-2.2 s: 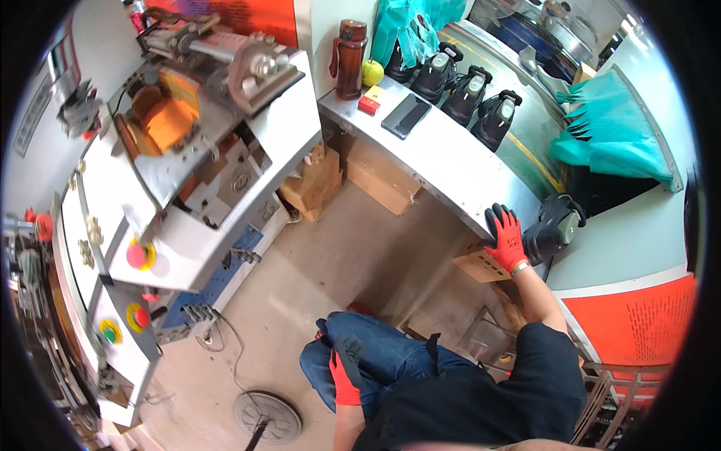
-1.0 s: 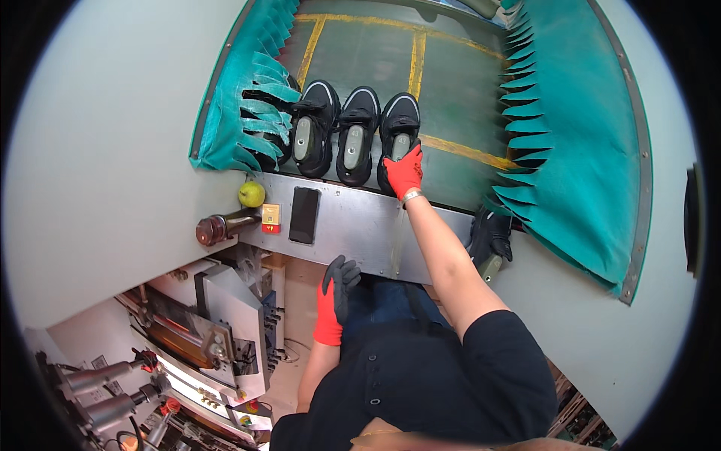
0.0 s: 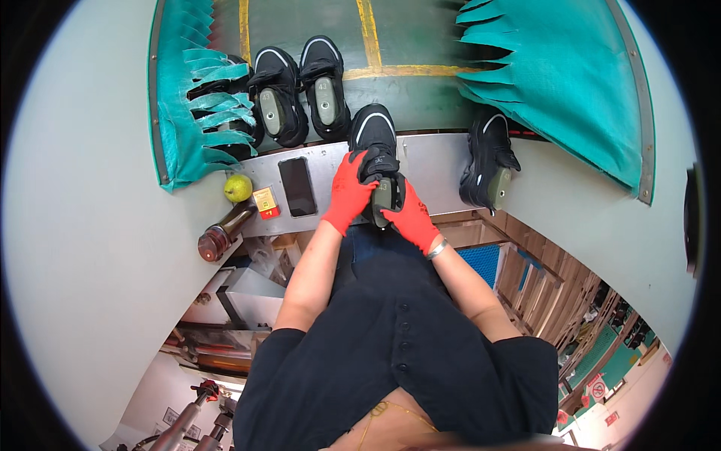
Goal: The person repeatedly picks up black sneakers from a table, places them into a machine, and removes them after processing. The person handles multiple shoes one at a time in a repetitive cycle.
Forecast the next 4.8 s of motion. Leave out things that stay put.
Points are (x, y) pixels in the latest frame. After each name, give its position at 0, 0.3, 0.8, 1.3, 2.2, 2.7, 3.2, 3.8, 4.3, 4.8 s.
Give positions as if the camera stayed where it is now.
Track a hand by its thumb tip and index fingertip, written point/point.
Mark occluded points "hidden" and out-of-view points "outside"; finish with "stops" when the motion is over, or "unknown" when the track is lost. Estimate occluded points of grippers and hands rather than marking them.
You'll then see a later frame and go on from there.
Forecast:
black sneaker on green last: (375, 160) (375, 162) (375, 154) (368, 221) (334, 441) (295, 424) (282, 410) (280, 417) (292, 434) (292, 434)
left hand: (377, 182)/(370, 152) (369, 181)/(372, 149) (399, 199)/(373, 164) (376, 251)/(342, 225) (350, 443)/(337, 448) (284, 428)/(275, 428) (275, 406)/(268, 415) (282, 410)/(281, 418) (316, 381)/(301, 389) (351, 420)/(351, 427)
right hand: (383, 211)/(397, 175) (384, 190)/(400, 152) (404, 192)/(401, 164) (402, 230)/(387, 208) (345, 347)/(332, 338) (391, 291)/(383, 281) (402, 275)/(397, 265) (388, 285)/(381, 277) (374, 255)/(370, 252) (360, 250)/(362, 248)

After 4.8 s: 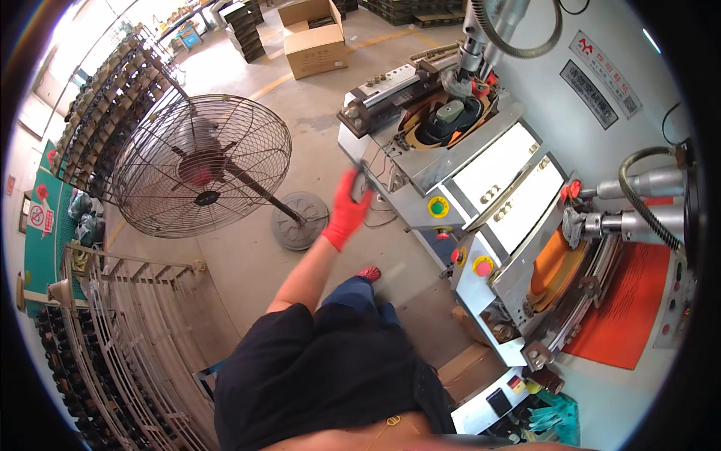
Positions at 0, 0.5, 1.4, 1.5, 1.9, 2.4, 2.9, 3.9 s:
black sneaker on green last: (510, 431) (510, 431) (510, 431) (510, 431) (510, 431) (510, 437) (515, 446) outside
left hand: (371, 189)/(361, 166) (307, 149)/(300, 133) (450, 344)/(456, 342) (450, 371)/(457, 369) (481, 400)/(487, 399) (489, 431)/(511, 421) (509, 435)/(518, 427) (444, 437)/(463, 432)
right hand: (428, 359)/(425, 360) (403, 363)/(400, 363) (414, 428)/(418, 435) (434, 441)/(437, 450) outside (478, 442)/outside (486, 445)/outside (450, 445)/(456, 450)

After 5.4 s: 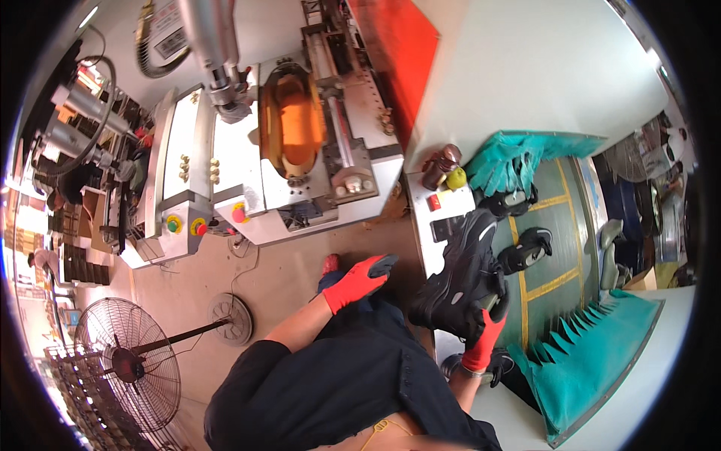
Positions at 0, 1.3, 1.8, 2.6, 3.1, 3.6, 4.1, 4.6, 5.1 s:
black sneaker on green last: hidden (147, 172) (147, 172) (147, 172) (159, 180) (130, 205) (142, 226) (391, 333) (487, 346)
black sneaker on green last: (462, 276) (288, 124) (286, 119) (277, 104) (277, 104) (277, 104) (277, 104) (277, 104) hidden
left hand: (384, 277)/(392, 258) (224, 232)/(233, 214) (236, 216)/(239, 204) (186, 215)/(184, 200) (163, 176)/(152, 169) (122, 215)/(127, 210) (135, 272)/(134, 245) (308, 357)/(323, 316) (477, 336)/(483, 315)
right hand: (478, 306)/(501, 281) (286, 119)/(303, 92) (285, 128)/(308, 102) (284, 211)/(301, 184) (284, 269)/(297, 248) (197, 244)/(197, 217) (165, 261)/(175, 218) (392, 359)/(434, 335) (473, 362)/(481, 345)

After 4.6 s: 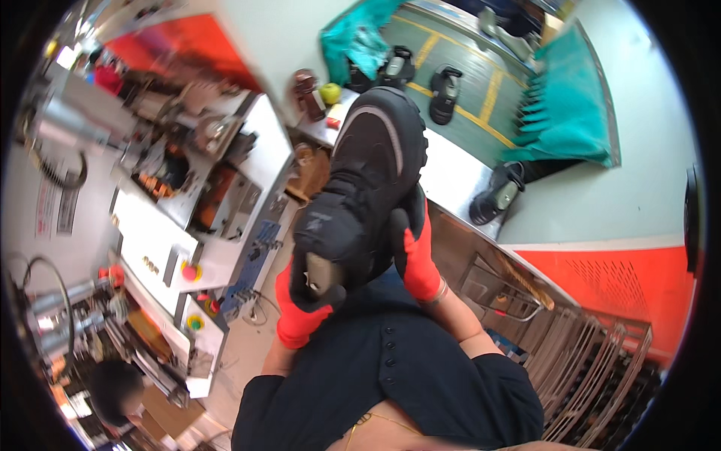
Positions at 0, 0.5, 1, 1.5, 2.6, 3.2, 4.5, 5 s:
black sneaker on green last: (363, 192) (467, 149) (468, 123) (494, 118) stops
black sneaker on green last: (445, 95) (445, 95) (445, 95) (446, 97) (444, 143) (445, 144) (189, 354) (148, 339)
left hand: (340, 290)/(311, 243) (443, 145)/(439, 138) (449, 131)/(443, 120) (459, 113)/(438, 94) (433, 167)/(429, 141) (434, 170)/(438, 145) (200, 385)/(176, 382) (132, 339)/(123, 330)
right hand: (391, 213)/(404, 169) (476, 176)/(466, 159) (481, 147)/(490, 144) (502, 137)/(513, 136) (449, 144)/(460, 134) (441, 160)/(451, 144) (253, 266)/(243, 250) (231, 286)/(224, 268)

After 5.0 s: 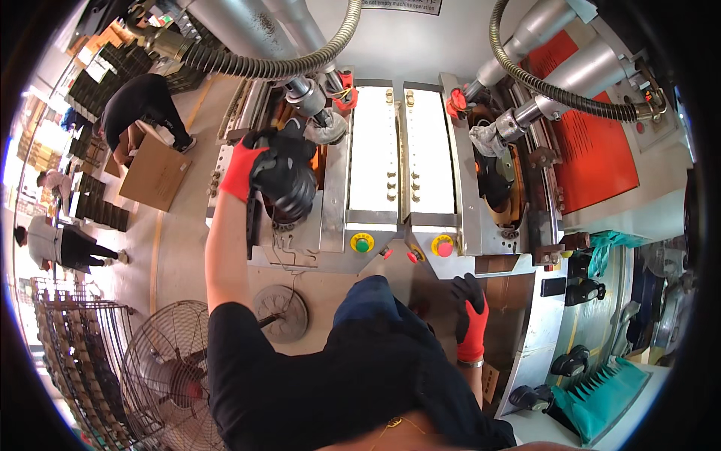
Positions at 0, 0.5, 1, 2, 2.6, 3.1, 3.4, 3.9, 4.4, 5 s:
black sneaker on green last: (284, 175) (298, 162) (304, 152) stops
black sneaker on green last: (493, 171) (493, 171) (493, 171) (485, 175) (520, 224) (545, 317) (570, 346) (587, 352) (589, 344) (598, 388)
left hand: (271, 151)/(270, 129) (300, 154)/(281, 129) (352, 202)/(333, 172) (391, 280)/(381, 257) (457, 283)/(462, 249) (521, 326)/(531, 301) (540, 353)/(551, 328) (571, 342)/(570, 341) (577, 328)/(571, 337) (577, 315)/(583, 291)
right hand: (465, 298)/(467, 276) (463, 292)/(468, 273) (448, 285)/(459, 265) (482, 170)/(501, 157) (546, 219)/(544, 204) (552, 360)/(560, 338) (563, 391)/(570, 373) (574, 385)/(582, 377) (586, 358)/(588, 361) (583, 404)/(583, 409)

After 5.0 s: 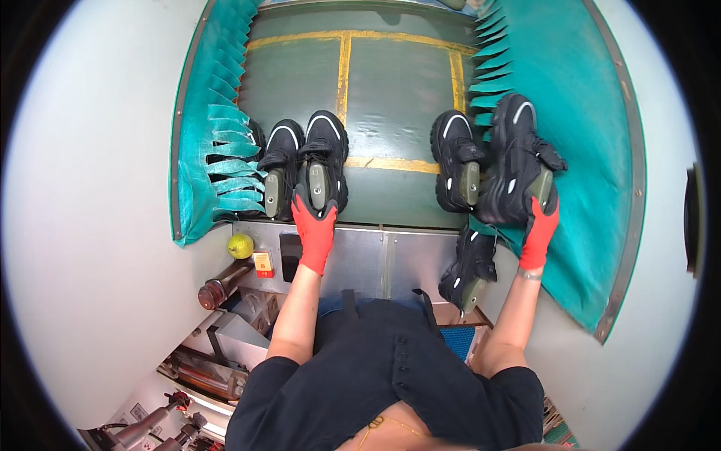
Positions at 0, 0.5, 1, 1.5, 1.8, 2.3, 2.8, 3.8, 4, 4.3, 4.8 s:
black sneaker on green last: (516, 161) (494, 155) (496, 169) (496, 169) (496, 169) (496, 169) (496, 169) hidden hidden hidden hidden
black sneaker on green last: (323, 161) (322, 164) (343, 224) (376, 248) (373, 250) (380, 253) (384, 255) (219, 390) (204, 364) (202, 354) (200, 359)
black sneaker on green last: (469, 268) (469, 268) (473, 256) (453, 261) (453, 261) (453, 261) (453, 261) hidden hidden hidden hidden
left hand: (337, 206)/(298, 189) (331, 194)/(296, 174) (341, 250)/(316, 223) (378, 298)/(357, 265) (369, 296)/(355, 263) (376, 296)/(370, 268) (347, 326)/(336, 307) (293, 432)/(280, 423) (291, 437)/(280, 427) (286, 442)/(277, 430) (269, 419)/(261, 414)
right hand: (532, 197)/(545, 181) (491, 183)/(510, 173) (460, 286)/(492, 275) (426, 292)/(456, 272) (377, 261)/(386, 237) (374, 296)/(395, 265) (390, 289)/(406, 255) (212, 419)/(195, 408) (190, 386)/(175, 378) (191, 378)/(171, 367) (197, 379)/(177, 366)

